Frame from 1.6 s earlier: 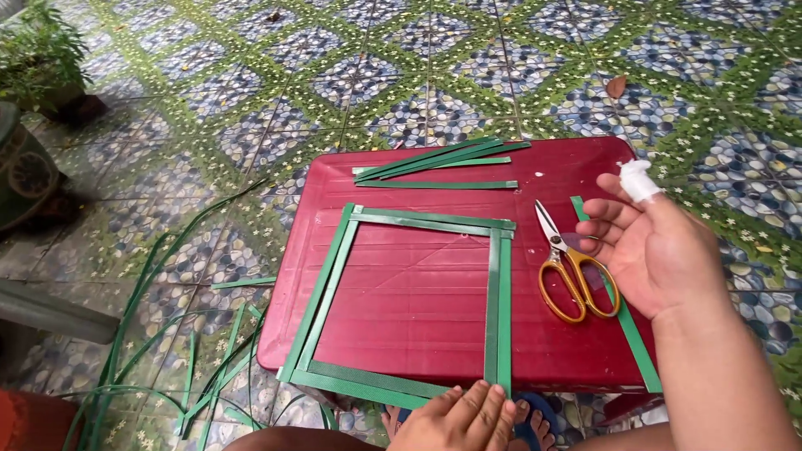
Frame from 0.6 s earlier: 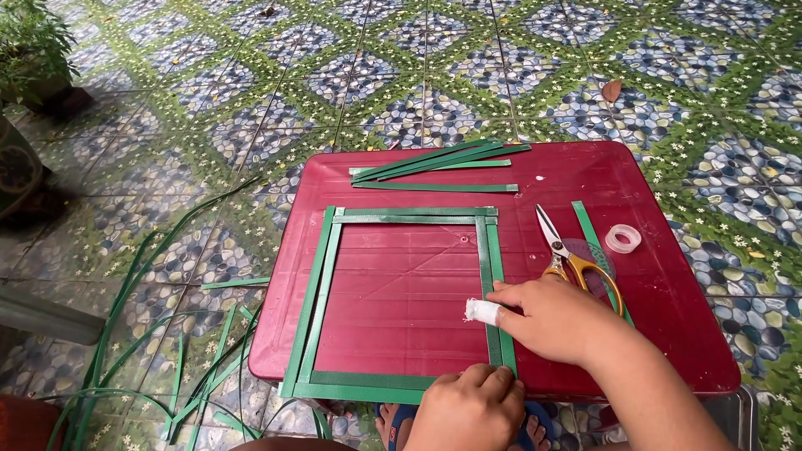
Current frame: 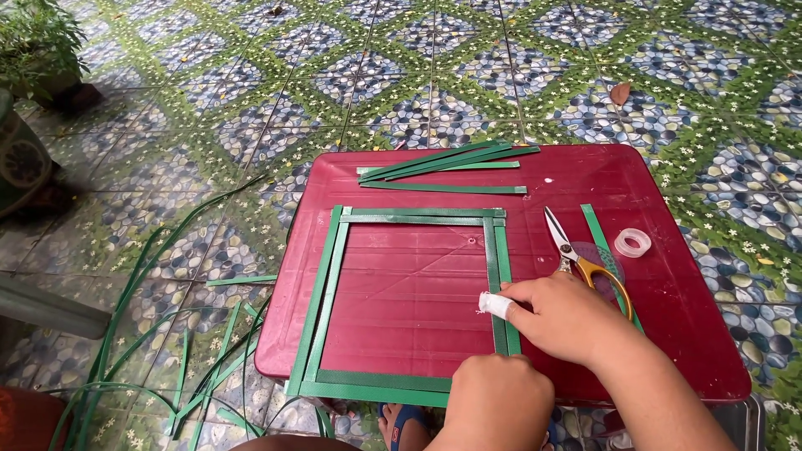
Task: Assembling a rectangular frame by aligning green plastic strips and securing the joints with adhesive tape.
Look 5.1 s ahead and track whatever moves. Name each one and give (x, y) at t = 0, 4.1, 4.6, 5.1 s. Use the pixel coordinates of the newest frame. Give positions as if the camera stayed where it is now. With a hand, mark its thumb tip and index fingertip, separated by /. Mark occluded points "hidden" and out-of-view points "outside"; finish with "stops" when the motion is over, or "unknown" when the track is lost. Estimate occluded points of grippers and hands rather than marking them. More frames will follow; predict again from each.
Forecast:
green plastic strip with taped tip: (505, 273) (500, 304) stops
right hand: (501, 304)/(494, 300) (569, 245)/(564, 233) (581, 258)/(578, 233) (577, 243)/(572, 232)

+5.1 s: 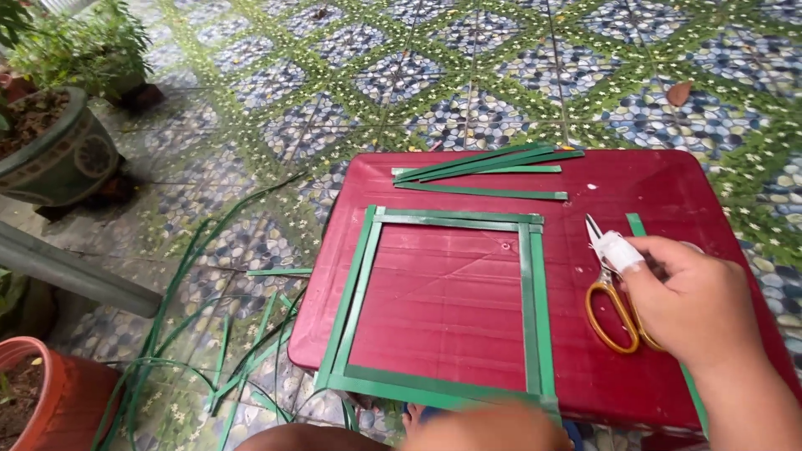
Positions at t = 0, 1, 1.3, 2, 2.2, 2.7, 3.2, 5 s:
green strip rectangular frame: (444, 304) (442, 303) (431, 295) (370, 276) (386, 296) (404, 292) (404, 298) hidden
right hand: (629, 262)/(624, 248) (584, 270)/(579, 262) (587, 267)/(587, 263) (604, 268)/(596, 261) (609, 267)/(602, 261) (581, 273)/(576, 269) (585, 281)/(579, 275) (572, 199)/(557, 191)

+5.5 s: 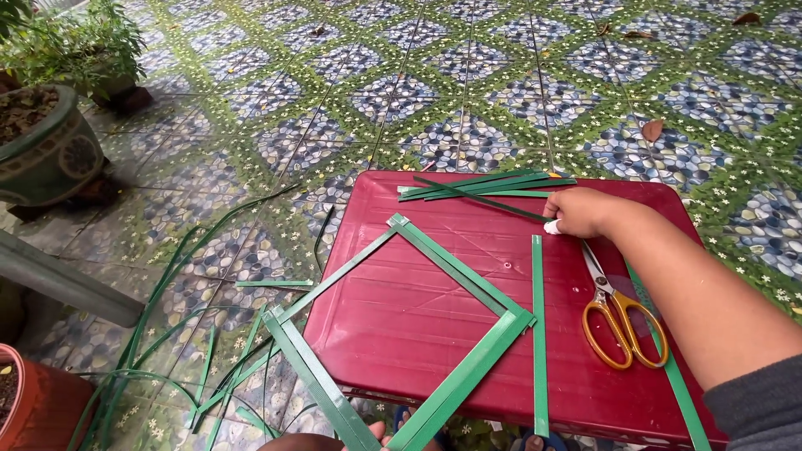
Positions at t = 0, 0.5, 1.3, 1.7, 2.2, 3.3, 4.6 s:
green plastic strip with taped tip: (539, 333) (543, 331) (549, 328) (561, 329) (573, 352) (501, 232) (436, 214)
green plastic strip: (486, 200) (593, 148) (681, 187) (679, 250) (682, 257) stops
green plastic strip: (660, 341) (660, 341) (660, 341) (660, 341) (664, 338) (523, 240) (508, 200)
right hand: (560, 229)/(551, 223) (644, 235)/(647, 234) (725, 293)/(713, 277) (711, 311)/(711, 315) (699, 438)/(705, 434) (513, 358)/(506, 349) (575, 274)/(567, 264)

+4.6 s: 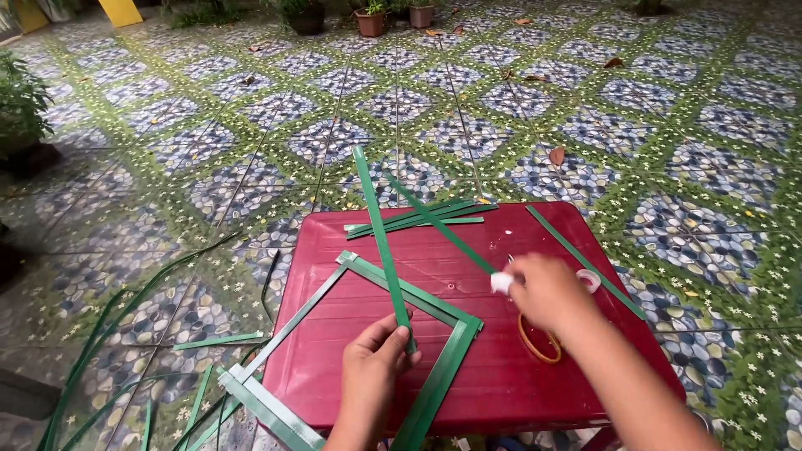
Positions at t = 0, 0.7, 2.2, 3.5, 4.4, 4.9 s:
green plastic strip with taped tip: (385, 248) (363, 235) (359, 228) (415, 236) (415, 236) (434, 233)
green plastic strip: (585, 262) (587, 261) hidden (603, 294) (602, 302) (602, 302)
green plastic strip: (445, 229) (414, 225) (391, 234) (424, 228) stops
left hand: (405, 329)/(409, 317) (388, 315)/(391, 303) (385, 310)/(392, 299) (412, 335)/(418, 321) (447, 393)/(429, 364) (407, 245)/(404, 236)
right hand: (509, 287)/(502, 279) (556, 243)/(595, 245) (411, 220)/(405, 204) (606, 294)/(599, 283) (496, 309)/(490, 302) (457, 336)/(451, 325)

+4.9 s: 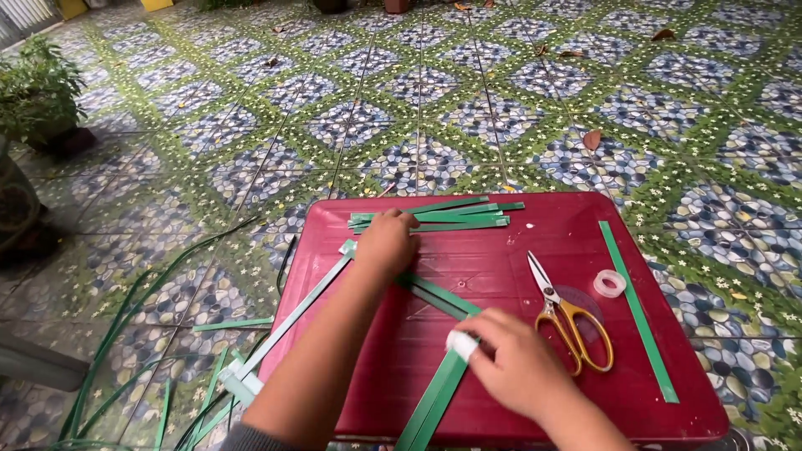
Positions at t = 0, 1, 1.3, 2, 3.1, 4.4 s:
green strip rectangular frame: (361, 353) (382, 347) (382, 344) (349, 372) (353, 355) (346, 354)
green plastic strip with taped tip: (445, 227) (450, 250) (454, 257) (417, 299) (548, 257) (530, 257)
left hand: (417, 238)/(414, 228) (415, 248)/(409, 242) (417, 250)/(418, 241) (385, 345)/(392, 347) (442, 406)/(423, 378) (423, 393)/(413, 385)
right hand: (463, 344)/(458, 330) (457, 367)/(444, 360) (455, 366)/(444, 361) (514, 301)/(498, 278) (661, 279)/(653, 273) (638, 278)/(638, 263)

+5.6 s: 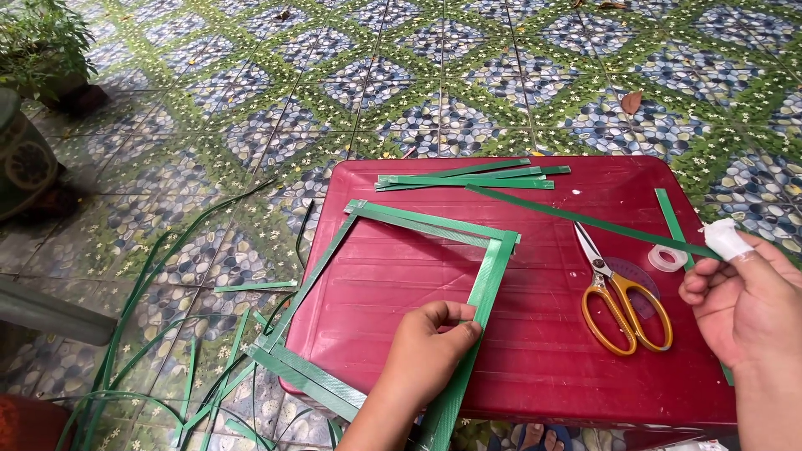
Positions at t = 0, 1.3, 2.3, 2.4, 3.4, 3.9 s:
green plastic strip with taped tip: (594, 223) (604, 212) (596, 220) (597, 220) (609, 257) (614, 254)
left hand: (477, 326)/(478, 317) (477, 320)/(487, 298) (484, 342)/(479, 305) (486, 343)/(481, 306) (490, 346)/(482, 314) (490, 346)/(482, 314)
right hand: (724, 255)/(727, 232) (732, 254)/(737, 232) (727, 248)/(733, 226) (726, 247)/(731, 226) (737, 231)/(705, 255) (761, 225)/(716, 251)

